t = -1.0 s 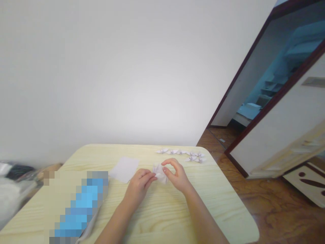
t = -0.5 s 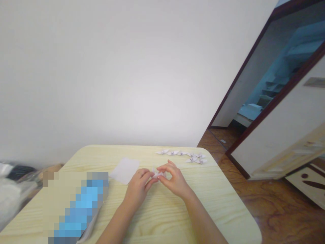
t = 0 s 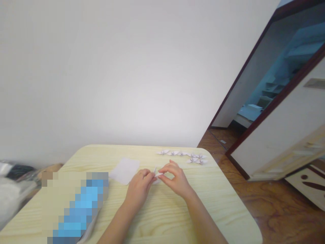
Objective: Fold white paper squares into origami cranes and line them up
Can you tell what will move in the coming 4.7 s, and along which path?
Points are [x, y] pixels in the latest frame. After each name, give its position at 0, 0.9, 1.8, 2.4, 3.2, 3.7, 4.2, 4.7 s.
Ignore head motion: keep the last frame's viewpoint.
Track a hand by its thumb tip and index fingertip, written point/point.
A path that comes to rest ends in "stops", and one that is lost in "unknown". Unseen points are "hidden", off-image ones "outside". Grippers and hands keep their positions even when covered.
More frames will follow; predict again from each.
partly folded white origami paper: [157, 175] [156, 173] [159, 174] [157, 179] [152, 171] [154, 176] [157, 180] [159, 185]
left hand: [155, 178]/[155, 178] [152, 177]/[154, 176] [154, 177]/[154, 178] [154, 176]/[154, 178] [148, 170]/[147, 169] [153, 175]/[154, 172] [153, 175]/[155, 175] [156, 178]/[157, 180]
right hand: [159, 176]/[159, 173] [160, 173]/[161, 175] [162, 176]/[160, 174] [162, 176]/[162, 177] [155, 178]/[153, 178] [155, 177]/[151, 176] [164, 170]/[162, 169] [161, 174]/[159, 174]

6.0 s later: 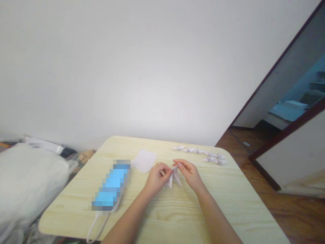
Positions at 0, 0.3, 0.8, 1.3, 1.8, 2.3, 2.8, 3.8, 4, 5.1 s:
partly folded white origami paper: [174, 176] [174, 178] [176, 178] [175, 175] [176, 173] [173, 174] [174, 180] [168, 166] [170, 162] [176, 177]
left hand: [172, 170]/[171, 173] [170, 169]/[174, 169] [172, 171]/[173, 171] [171, 170]/[170, 165] [172, 171]/[173, 170] [170, 170]/[171, 170] [171, 171]/[172, 173] [165, 164]/[163, 162] [167, 165]/[166, 166] [173, 171]/[173, 173]
right hand: [177, 165]/[174, 163] [177, 164]/[177, 166] [177, 166]/[175, 165] [177, 167]/[175, 166] [179, 167]/[176, 165] [177, 168]/[174, 164] [177, 170]/[175, 171] [171, 169]/[168, 170] [173, 166]/[171, 169] [180, 169]/[175, 166]

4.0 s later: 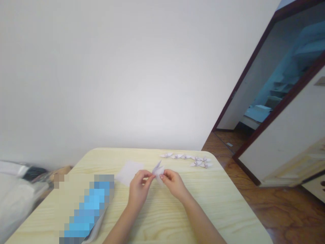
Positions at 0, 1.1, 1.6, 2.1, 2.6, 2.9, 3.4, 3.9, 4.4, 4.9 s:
partly folded white origami paper: [158, 171] [163, 187] [163, 192] [162, 192] [162, 193] [162, 193] [163, 193] [168, 189] [161, 176] [162, 175]
left hand: [154, 175]/[153, 176] [161, 181]/[161, 183] [161, 183]/[163, 183] [161, 181]/[162, 184] [161, 182]/[162, 184] [161, 183]/[162, 185] [159, 180]/[160, 180] [165, 192]/[169, 185] [159, 181]/[159, 177] [159, 182]/[160, 179]
right hand: [161, 175]/[159, 178] [167, 178]/[162, 175] [166, 178]/[164, 179] [165, 178]/[163, 178] [164, 178]/[163, 180] [164, 179]/[163, 181] [164, 176]/[164, 180] [165, 176]/[166, 181] [164, 180]/[164, 173] [164, 178]/[163, 172]

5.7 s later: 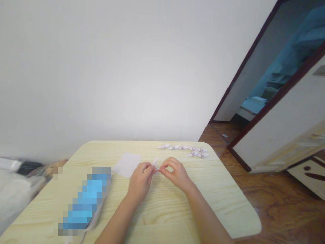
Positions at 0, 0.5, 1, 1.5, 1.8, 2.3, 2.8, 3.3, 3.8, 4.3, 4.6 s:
left hand: [155, 171]/[156, 170] [155, 171]/[156, 168] [154, 170]/[155, 169] [154, 170]/[154, 170] [155, 172]/[156, 170] [155, 171]/[155, 167] [155, 170]/[156, 170] [155, 171]/[156, 170] [148, 166]/[149, 168] [146, 163]/[147, 162] [151, 167]/[153, 165]
right hand: [160, 170]/[162, 170] [160, 170]/[160, 166] [159, 170]/[161, 170] [160, 168]/[160, 170] [161, 170]/[159, 163] [162, 168]/[161, 168] [161, 170]/[160, 169] [161, 170]/[161, 171] [167, 164]/[166, 166] [156, 169]/[154, 167] [158, 166]/[156, 166]

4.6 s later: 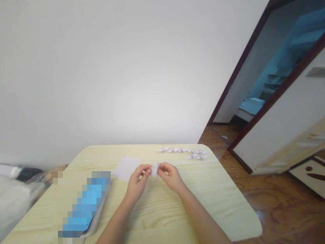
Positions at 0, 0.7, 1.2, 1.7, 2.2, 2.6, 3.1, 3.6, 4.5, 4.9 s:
partly folded white origami paper: [154, 169] [156, 171] [154, 170] [154, 172] [152, 176] [150, 180] [154, 179] [159, 178] stops
left hand: [150, 170]/[152, 169] [153, 172]/[153, 171] [152, 171]/[151, 168] [152, 171]/[153, 170] [152, 171]/[153, 170] [149, 170]/[152, 171] [151, 172]/[151, 167] [158, 182]/[157, 178] [158, 179]/[160, 177] [157, 181]/[162, 180]
right hand: [157, 170]/[155, 169] [159, 170]/[159, 169] [157, 171]/[156, 170] [156, 171]/[158, 167] [155, 174]/[158, 172] [153, 175]/[156, 172] [158, 178]/[158, 172] [161, 183]/[163, 175] [164, 179]/[162, 178] [165, 181]/[161, 181]

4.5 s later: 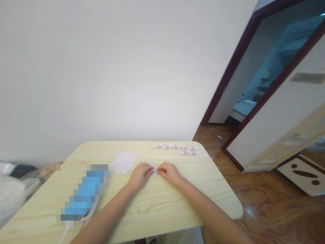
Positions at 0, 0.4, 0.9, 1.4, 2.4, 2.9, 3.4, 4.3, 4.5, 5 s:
left hand: [153, 172]/[154, 171] [152, 174]/[156, 173] [150, 176]/[155, 172] [152, 166]/[153, 166] [152, 171]/[154, 169] [151, 167]/[151, 168] [151, 167]/[149, 163] [152, 170]/[155, 165] [154, 173]/[156, 166] [154, 180]/[157, 168]
right hand: [158, 173]/[156, 171] [159, 174]/[155, 174] [160, 175]/[155, 175] [158, 164]/[155, 164] [158, 169]/[156, 169] [156, 166]/[157, 167] [154, 165]/[156, 165] [157, 165]/[157, 163] stops

